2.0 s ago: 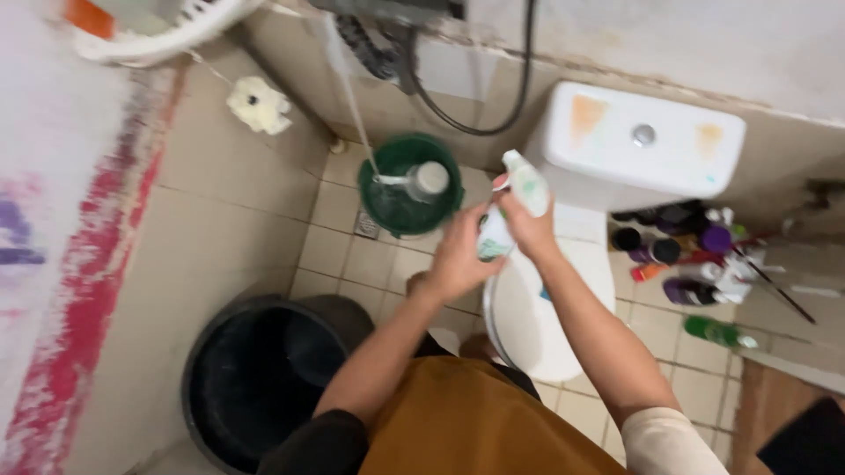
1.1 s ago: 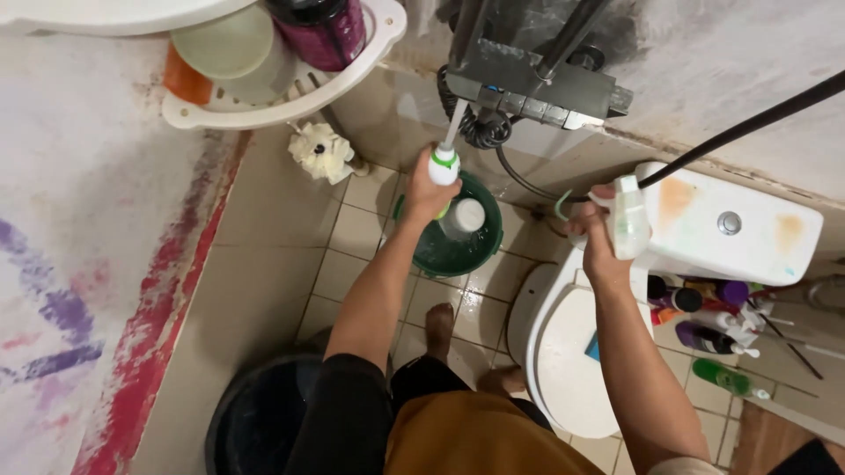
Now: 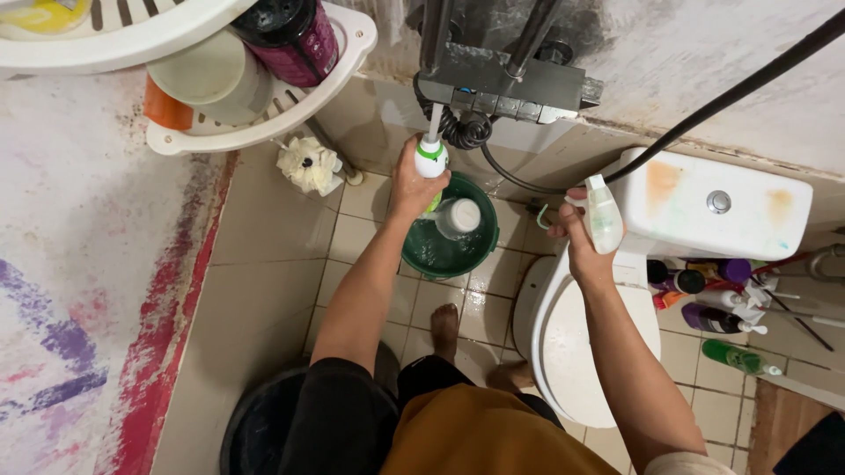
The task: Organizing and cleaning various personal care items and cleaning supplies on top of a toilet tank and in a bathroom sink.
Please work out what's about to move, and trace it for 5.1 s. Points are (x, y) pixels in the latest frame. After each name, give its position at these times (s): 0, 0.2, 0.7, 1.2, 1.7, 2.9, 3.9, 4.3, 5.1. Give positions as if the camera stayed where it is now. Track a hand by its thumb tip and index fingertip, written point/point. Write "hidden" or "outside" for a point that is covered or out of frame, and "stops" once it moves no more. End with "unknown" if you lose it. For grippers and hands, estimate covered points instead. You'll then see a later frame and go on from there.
white and green cleaner bottle: (430, 172) (431, 170) (431, 171) (432, 172) (536, 265) (727, 394) (809, 440) (822, 420) (820, 432)
white trigger spray head: (602, 215) (603, 216) (602, 217) (605, 219) (785, 253) (771, 372) outside outside outside
left hand: (451, 172)/(423, 134) (451, 172)/(423, 132) (451, 172)/(424, 131) (451, 176)/(425, 142) (549, 275)/(546, 231) (732, 426)/(730, 364) (806, 465)/outside outside/(821, 380) outside/(823, 403)
right hand: (566, 206)/(568, 195) (566, 206)/(569, 196) (565, 207)/(568, 196) (568, 209)/(570, 198) (723, 246)/(724, 244) (734, 368)/(739, 350) (831, 393)/(828, 386) outside outside

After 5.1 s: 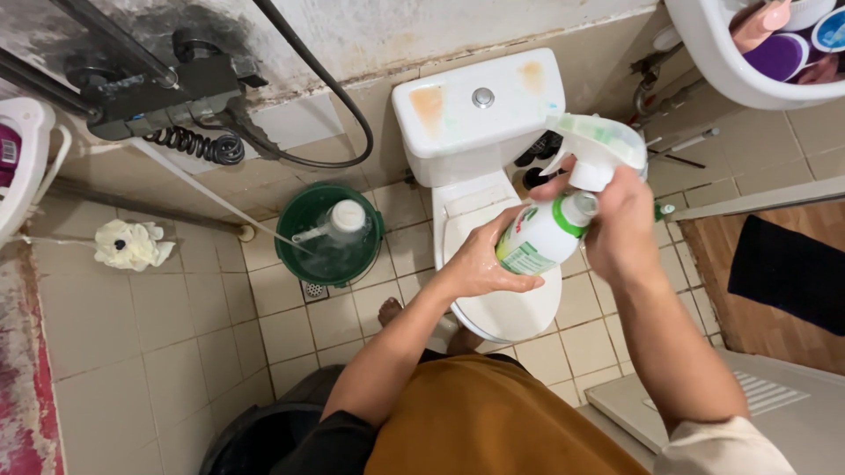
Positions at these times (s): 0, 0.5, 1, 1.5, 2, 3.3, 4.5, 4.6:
white and green cleaner bottle: (539, 237) (530, 242) (532, 218) (517, 211) (533, 212) (488, 259) (501, 223) (496, 216)
white trigger spray head: (601, 145) (590, 181) (642, 137) (611, 125) (625, 122) (503, 203) (556, 183) (568, 192)
left hand: (538, 291)/(535, 213) (531, 291)/(531, 218) (456, 218)/(460, 192) (504, 254)/(464, 218) (532, 267)/(487, 219) (442, 237)/(433, 230) (445, 202)/(449, 193) (442, 204)/(444, 196)
right hand: (598, 169)/(564, 171) (555, 206)/(566, 183) (625, 159)/(586, 157) (593, 137)/(560, 142) (611, 136)/(577, 142) (481, 221)/(478, 213) (510, 186)/(522, 175) (528, 179)/(533, 172)

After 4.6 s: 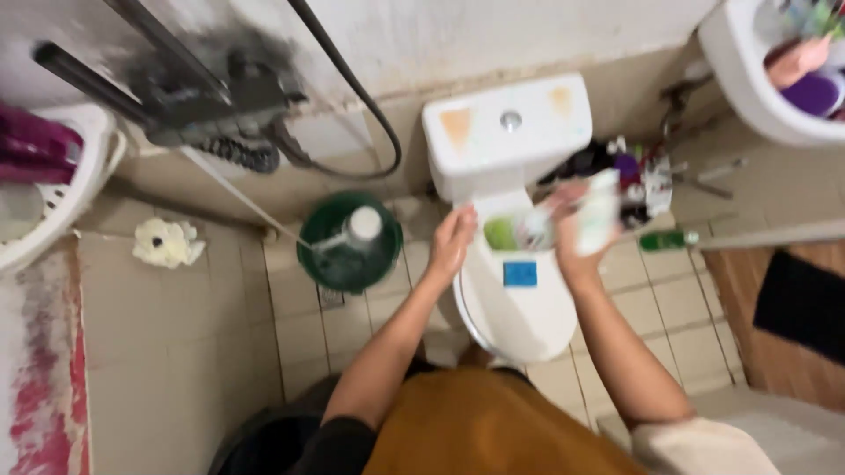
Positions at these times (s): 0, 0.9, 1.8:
white and green cleaner bottle: (523, 231) (494, 269) (539, 290)
white trigger spray head: (597, 211) (514, 210) (567, 242)
left hand: (468, 216)/(470, 208) (466, 230)/(465, 220) (518, 272)/(525, 244)
right hand: (557, 197)/(562, 189) (489, 223)/(491, 215) (547, 257)/(544, 245)

